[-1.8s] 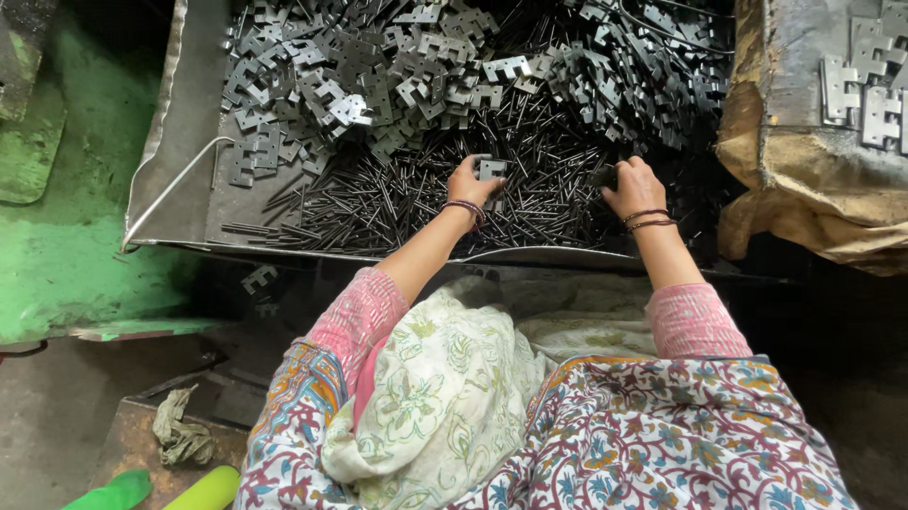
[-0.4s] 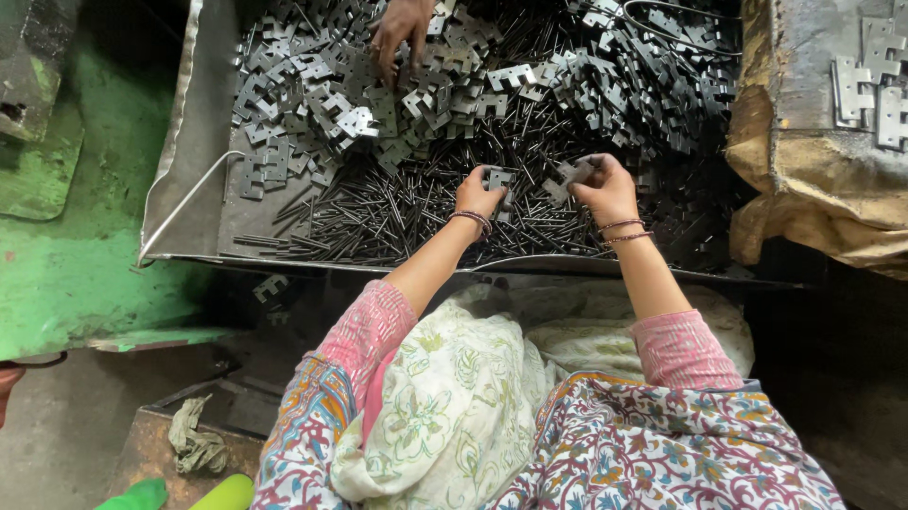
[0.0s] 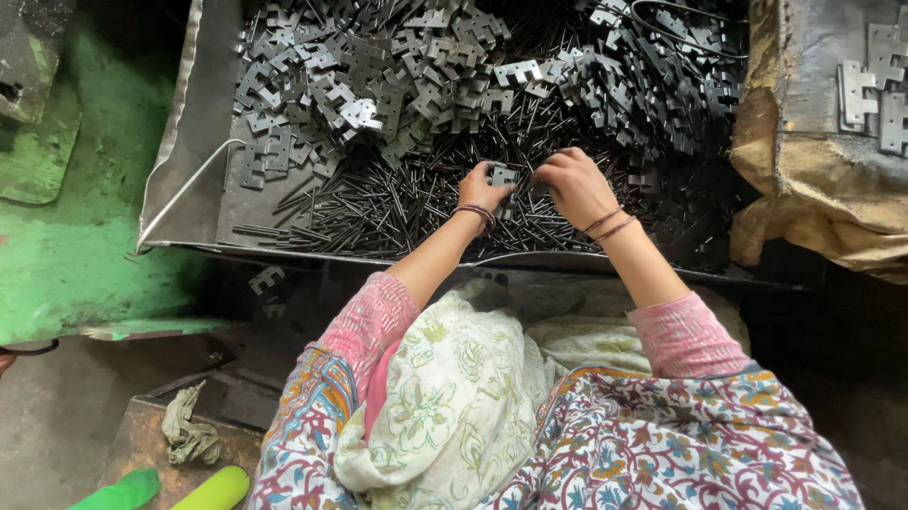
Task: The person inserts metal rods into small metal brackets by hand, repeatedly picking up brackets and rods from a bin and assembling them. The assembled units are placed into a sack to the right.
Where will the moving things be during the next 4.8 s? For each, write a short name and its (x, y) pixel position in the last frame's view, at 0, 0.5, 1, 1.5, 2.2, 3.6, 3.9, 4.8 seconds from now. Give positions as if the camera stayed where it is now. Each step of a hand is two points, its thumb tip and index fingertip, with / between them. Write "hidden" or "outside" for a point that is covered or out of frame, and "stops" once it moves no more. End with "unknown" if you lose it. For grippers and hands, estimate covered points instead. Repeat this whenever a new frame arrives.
notched metal bracket: (502, 176) (493, 167) (510, 180) (562, 166) hidden hidden hidden hidden
notched metal bracket: (541, 176) (529, 184) (519, 191) (564, 174) hidden hidden hidden hidden
notched metal bracket: hidden hidden hidden hidden hidden (446, 131) (494, 176) (490, 182)
thin metal rod: hidden hidden hidden hidden hidden hidden (563, 188) (505, 173)
left hand: (512, 184)/(503, 170) (494, 158)/(505, 174) (510, 186)/(510, 178) (522, 171)/(530, 171) (526, 184)/(524, 179) (447, 144)/(453, 145) (483, 170)/(497, 162) (490, 188)/(490, 173)
right hand: (550, 186)/(537, 176) (516, 204)/(503, 200) (511, 211)/(525, 190) (564, 180)/(563, 165) (827, 33)/(853, 26) (562, 200)/(566, 188) (560, 196)/(563, 181) (504, 187)/(513, 176)

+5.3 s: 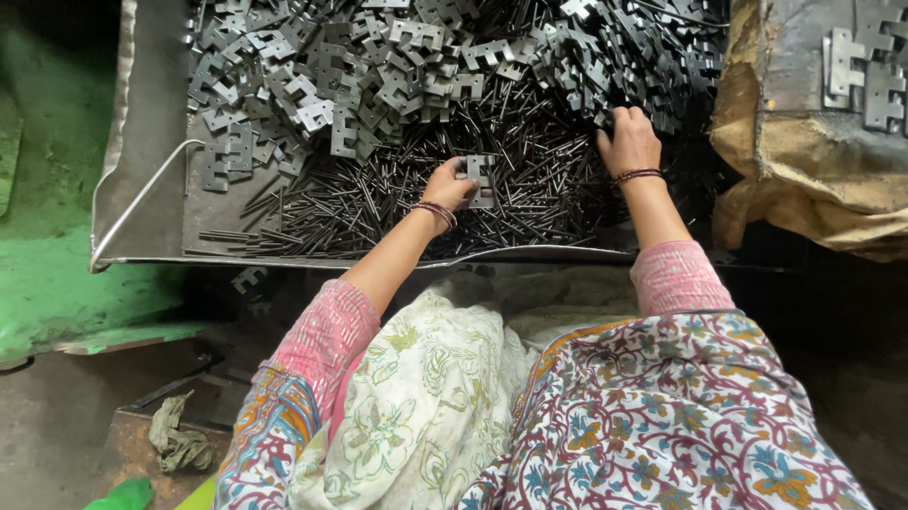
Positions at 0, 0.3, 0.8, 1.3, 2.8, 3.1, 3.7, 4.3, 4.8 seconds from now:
notched metal bracket: (480, 180) (478, 180) (473, 181) (475, 177) (479, 178) (519, 156) outside hidden hidden
notched metal bracket: hidden hidden hidden (525, 164) (490, 187) (526, 161) (812, 3) hidden hidden
notched metal bracket: (343, 132) (343, 132) (343, 132) (343, 132) (343, 132) (343, 132) (343, 132) (343, 132) (373, 127)
left hand: (477, 183)/(478, 164) (477, 183)/(478, 164) (472, 182)/(474, 163) (471, 175)/(475, 162) (482, 174)/(487, 169) (481, 167)/(491, 165) (477, 173)/(489, 174) (400, 148)/(401, 135) (355, 126)/(364, 117)
right hand: (600, 133)/(616, 120) (600, 128)/(607, 125) (603, 124)/(607, 119) (545, 153)/(545, 145) (491, 200)/(495, 167) (533, 174)/(528, 146) (807, 15)/outside (568, 170)/(568, 153) (540, 188)/(538, 172)

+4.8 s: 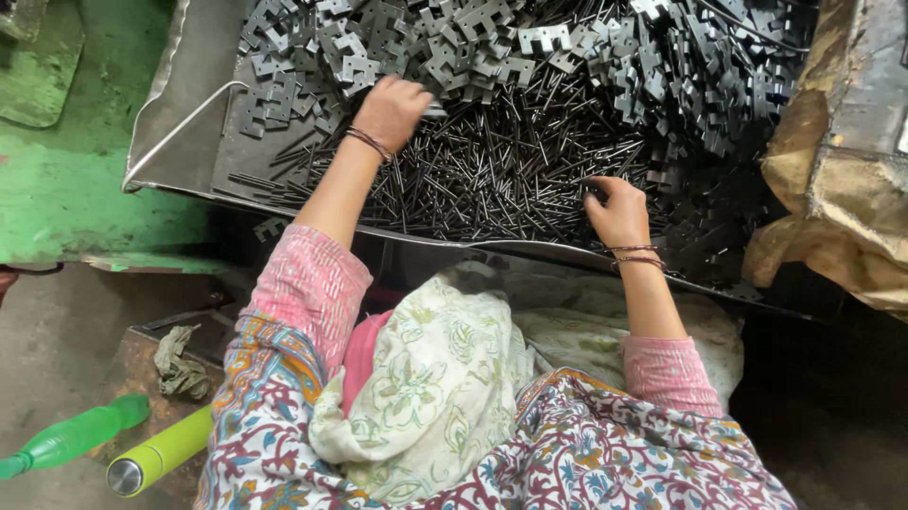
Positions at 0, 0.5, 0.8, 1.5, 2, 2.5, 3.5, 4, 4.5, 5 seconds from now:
notched metal bracket: (431, 109) (484, 135) (518, 152) (519, 172) (515, 164) (515, 163) (533, 172) (513, 162) (515, 160) (514, 148)
notched metal bracket: hidden hidden hidden hidden hidden (608, 150) (558, 162) (541, 188) (560, 178) (523, 163)
left hand: (414, 106)/(424, 98) (487, 151)/(482, 146) (516, 160)/(521, 149) (534, 188)/(529, 161) (529, 179)/(520, 152) (533, 172)/(521, 151) (540, 181)/(542, 164) (515, 159)/(515, 138) (510, 155)/(514, 140) (513, 146)/(522, 141)
right hand: (588, 195)/(588, 179) (588, 197)/(589, 182) (592, 199)/(592, 184) (712, 155)/(733, 139) (711, 160)/(731, 136) (611, 170)/(613, 155) (551, 173)/(556, 163) (549, 192)/(553, 176) (562, 196)/(577, 186) (521, 184)/(534, 166)

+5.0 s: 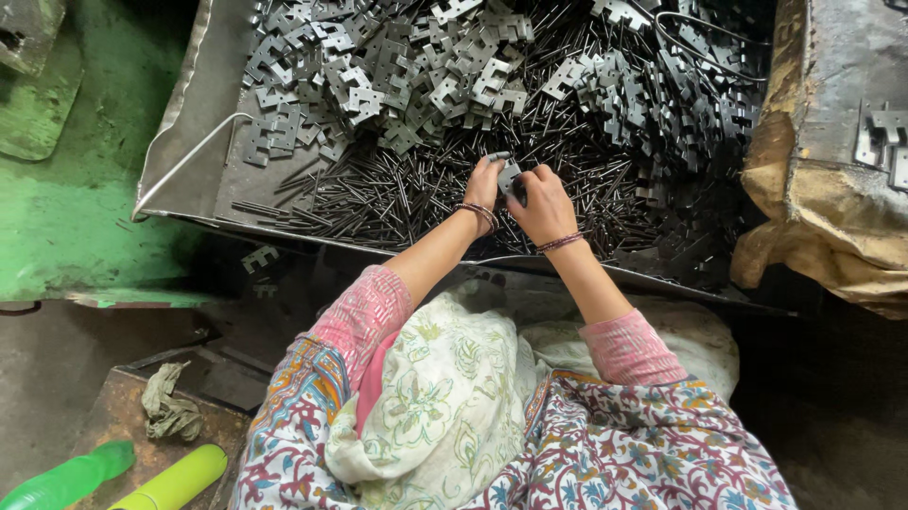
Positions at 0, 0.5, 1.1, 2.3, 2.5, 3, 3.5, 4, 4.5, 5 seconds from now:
notched metal bracket: (501, 164) (506, 167) (623, 124) hidden hidden hidden hidden hidden hidden hidden
notched metal bracket: (511, 177) (513, 177) (627, 134) hidden hidden hidden hidden hidden hidden hidden
notched metal bracket: (365, 102) (365, 102) (365, 102) (365, 102) (315, 70) (413, 140) (506, 169) (509, 182) (483, 185) (483, 180)
left hand: (500, 162)/(509, 156) (506, 171)/(515, 156) (514, 158)/(526, 156) (309, 104)/(310, 92) (329, 99)/(328, 79) (395, 142)/(406, 135) (492, 171)/(493, 167) (500, 187)/(504, 174) (492, 175)/(493, 174) (494, 188)/(489, 167)
right hand: (510, 198)/(521, 180) (515, 199)/(520, 166) (633, 151)/(637, 144) (557, 198)/(559, 184) (556, 198)/(557, 186) (564, 193)/(564, 181) (570, 198)/(570, 186) (577, 204)/(577, 191) (641, 167)/(658, 168) (640, 174)/(660, 168)

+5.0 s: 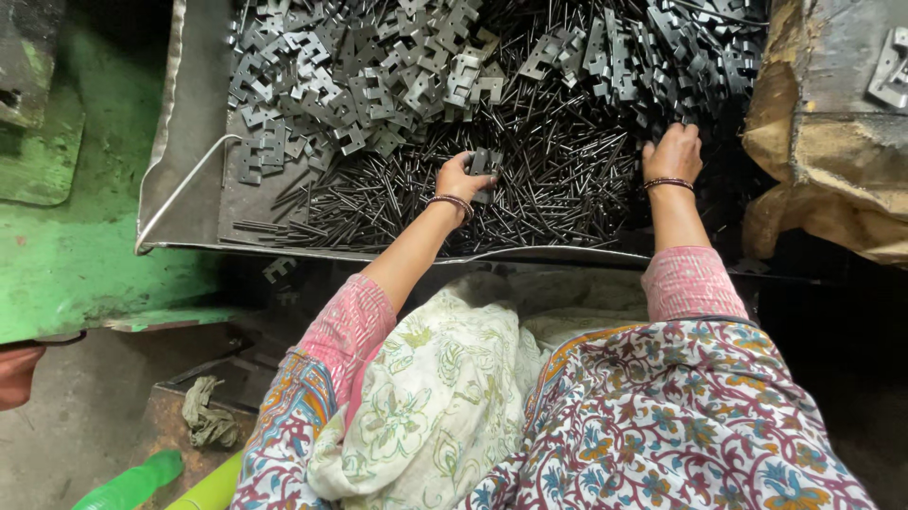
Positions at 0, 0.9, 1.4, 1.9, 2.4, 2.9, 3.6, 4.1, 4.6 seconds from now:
notched metal bracket: (484, 170) (484, 169) (485, 168) (492, 162) (497, 164) (496, 159) (504, 160) (497, 164) (501, 172)
notched metal bracket: hidden (627, 159) (615, 156) (608, 146) (603, 153) (589, 159) (562, 181) (554, 177) (500, 162)
left hand: (495, 180)/(487, 158) (497, 171)/(491, 159) (496, 167)/(492, 155) (500, 169)/(495, 153) (495, 155)/(500, 145) (501, 163)/(501, 150) (505, 182)/(506, 145) (505, 176)/(499, 161) (493, 151)/(502, 162)
right hand: (648, 145)/(668, 137) (624, 178)/(634, 167) (610, 166)/(625, 149) (599, 160)/(619, 137) (597, 170)/(610, 141) (590, 175)/(594, 141) (564, 199)/(542, 166) (560, 198)/(535, 165) (515, 204)/(489, 190)

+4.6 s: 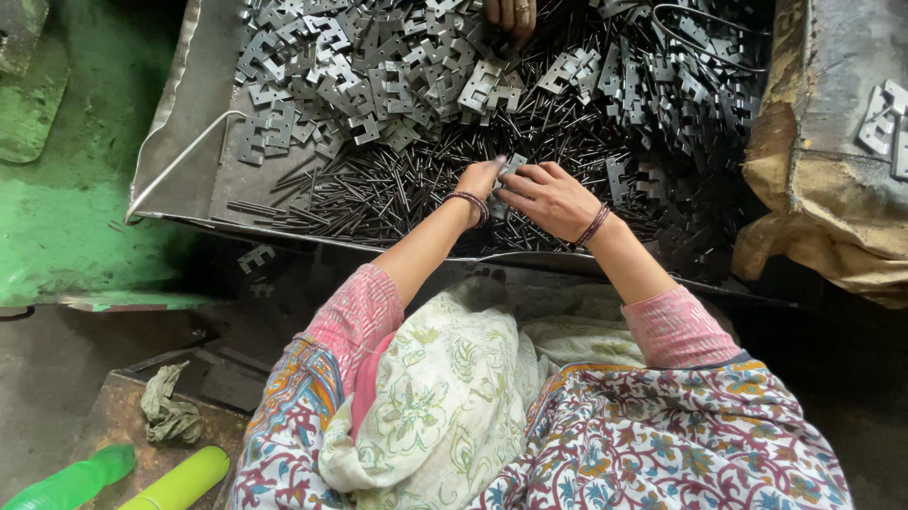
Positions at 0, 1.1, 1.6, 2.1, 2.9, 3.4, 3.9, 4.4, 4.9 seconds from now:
notched metal bracket: (501, 181) (517, 168) (884, 51) hidden hidden hidden hidden hidden hidden
notched metal bracket: (514, 167) (525, 180) (890, 53) hidden hidden hidden hidden hidden hidden
notched metal bracket: hidden hidden hidden hidden (397, 106) (508, 192) (469, 170) (518, 182) (516, 196)
thin metal rod: hidden hidden hidden hidden hidden hidden hidden (573, 194) (535, 185)
left hand: (500, 158)/(508, 170) (511, 167)/(519, 162) (510, 160)/(525, 167) (511, 169)/(519, 169) (408, 111)/(400, 104) (489, 189)/(500, 170) (462, 173)/(477, 171) (509, 184)/(509, 154) (507, 193)/(513, 183)
right hand: (524, 210)/(500, 193) (525, 195)/(535, 166) (835, 67)/(844, 44) unknown

